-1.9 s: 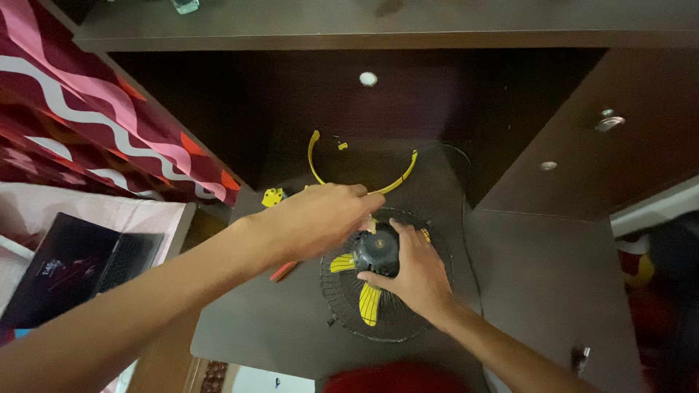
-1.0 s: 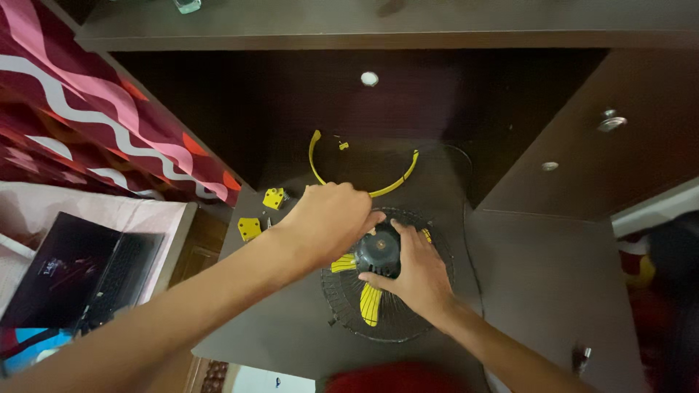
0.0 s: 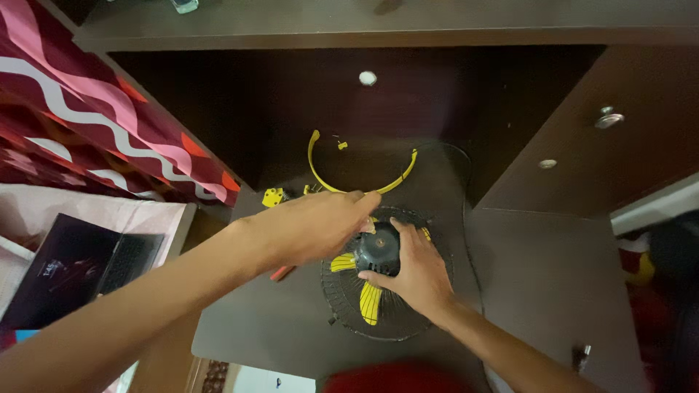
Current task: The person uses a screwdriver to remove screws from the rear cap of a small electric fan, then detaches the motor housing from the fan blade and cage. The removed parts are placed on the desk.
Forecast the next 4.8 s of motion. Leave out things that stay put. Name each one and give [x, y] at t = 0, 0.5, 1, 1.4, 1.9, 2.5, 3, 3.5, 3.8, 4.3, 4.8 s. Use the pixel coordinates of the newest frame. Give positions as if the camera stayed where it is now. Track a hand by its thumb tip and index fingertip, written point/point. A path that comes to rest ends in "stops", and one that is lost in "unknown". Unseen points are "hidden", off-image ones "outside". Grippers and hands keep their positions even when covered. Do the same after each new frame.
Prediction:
left hand: [365, 233]/[359, 216] [385, 219]/[355, 214] [371, 219]/[365, 198] [370, 230]/[369, 214] [386, 224]/[350, 219] [366, 220]/[357, 208] [374, 224]/[359, 213] [377, 214]/[344, 211] [370, 215]/[358, 198] [362, 231]/[364, 214] [376, 225]/[362, 209]

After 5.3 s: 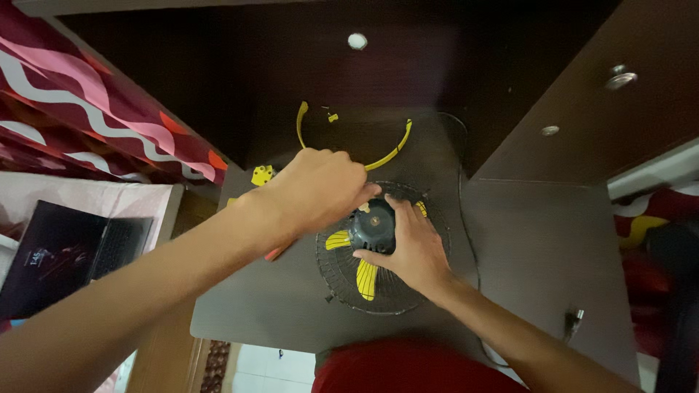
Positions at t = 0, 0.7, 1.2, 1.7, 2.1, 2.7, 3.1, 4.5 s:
clear yellowish screwdriver with red cap: [364, 204] [357, 193] [362, 195] [357, 186] [360, 193] [360, 200] [360, 191] [362, 188]
left hand: [378, 193]/[340, 196] [358, 190]/[351, 184] [373, 185]/[334, 189] [367, 195]/[358, 166] [363, 197]/[355, 185] [375, 189]/[334, 186] [366, 204]/[357, 176] [366, 213]/[358, 166]

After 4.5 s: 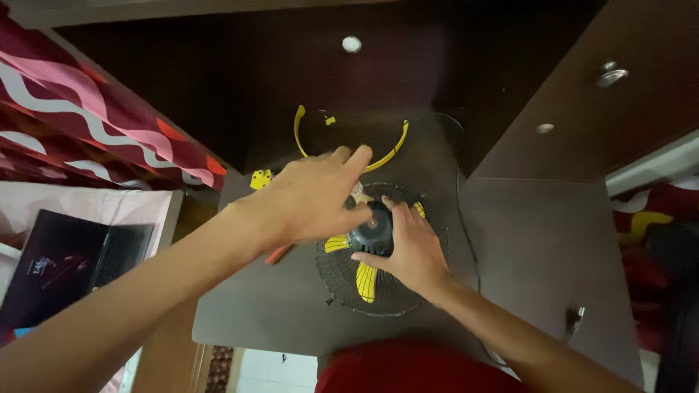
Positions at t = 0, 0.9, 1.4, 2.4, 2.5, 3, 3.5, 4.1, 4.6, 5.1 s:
clear yellowish screwdriver with red cap: [358, 191] [357, 200] [356, 205] [360, 205] [363, 204] [358, 198] [363, 202] [357, 207] [363, 204] [359, 200]
left hand: [363, 216]/[354, 170] [357, 204]/[344, 189] [371, 196]/[324, 199] [364, 209]/[351, 196] [366, 206]/[349, 194] [381, 199]/[349, 189] [366, 200]/[351, 188] [367, 186]/[337, 201] [358, 213]/[353, 194] [375, 206]/[349, 196]

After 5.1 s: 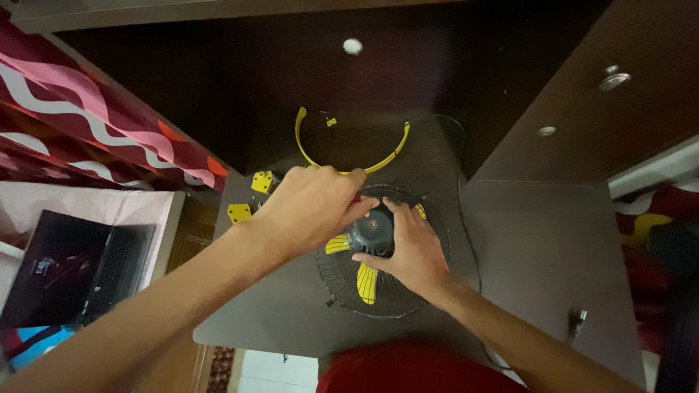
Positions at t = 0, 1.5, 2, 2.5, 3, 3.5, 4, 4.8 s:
left hand: [375, 207]/[349, 197] [362, 206]/[356, 190] [364, 201]/[328, 208] [359, 218]/[360, 179] [350, 220]/[351, 206] [367, 208]/[341, 202] [366, 188]/[330, 204] [367, 204]/[354, 191]

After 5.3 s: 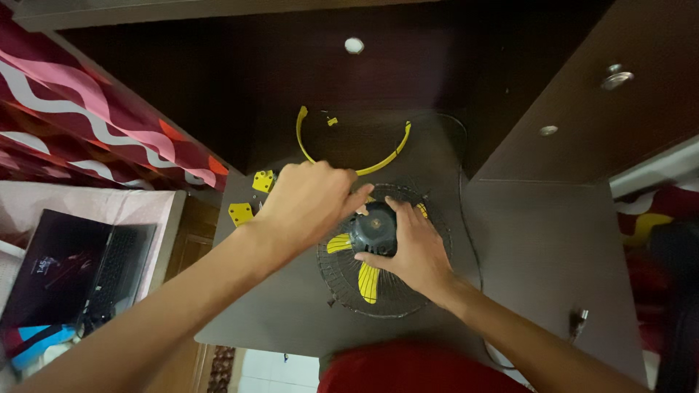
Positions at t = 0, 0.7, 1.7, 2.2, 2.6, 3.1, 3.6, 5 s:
left hand: [372, 193]/[336, 200] [365, 206]/[361, 186] [374, 187]/[348, 192] [353, 213]/[356, 195] [360, 208]/[352, 192] [374, 204]/[351, 198] [369, 207]/[368, 181] [371, 196]/[335, 199]
right hand: [356, 261]/[390, 198] [357, 261]/[392, 197] [358, 259]/[392, 198] [358, 259]/[392, 198] [358, 259]/[393, 199] [359, 260]/[393, 198] [358, 257]/[392, 196] [373, 234]/[386, 217]

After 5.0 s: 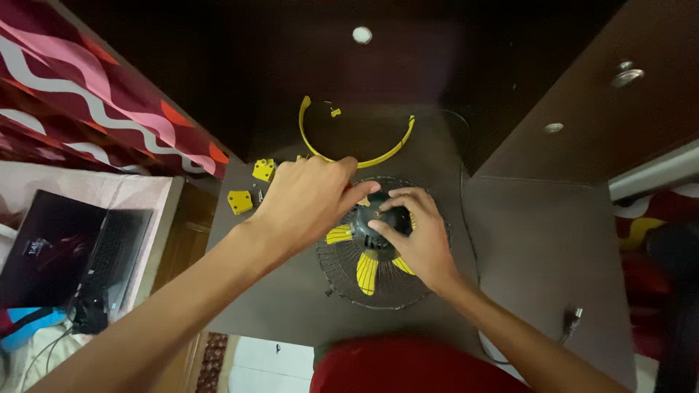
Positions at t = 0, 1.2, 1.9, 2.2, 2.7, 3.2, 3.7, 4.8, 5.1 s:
clear yellowish screwdriver with red cap: [364, 200] [316, 188] [329, 205] [316, 209] [298, 214] [347, 214] [349, 211] [353, 207] [353, 205]
left hand: [374, 188]/[337, 190] [321, 172]/[304, 190] [309, 211]/[309, 208] [304, 209]/[306, 207] [275, 189]/[286, 199] [369, 222]/[350, 220] [375, 222]/[355, 218] [379, 220]/[360, 214] [378, 218]/[359, 212]
right hand: [373, 227]/[386, 211] [373, 220]/[377, 197] [375, 214]/[372, 207] [367, 220]/[375, 203] [378, 214]/[376, 205] [375, 216]/[379, 200] [380, 213]/[378, 204] [388, 209]/[383, 199] [393, 206]/[387, 195]

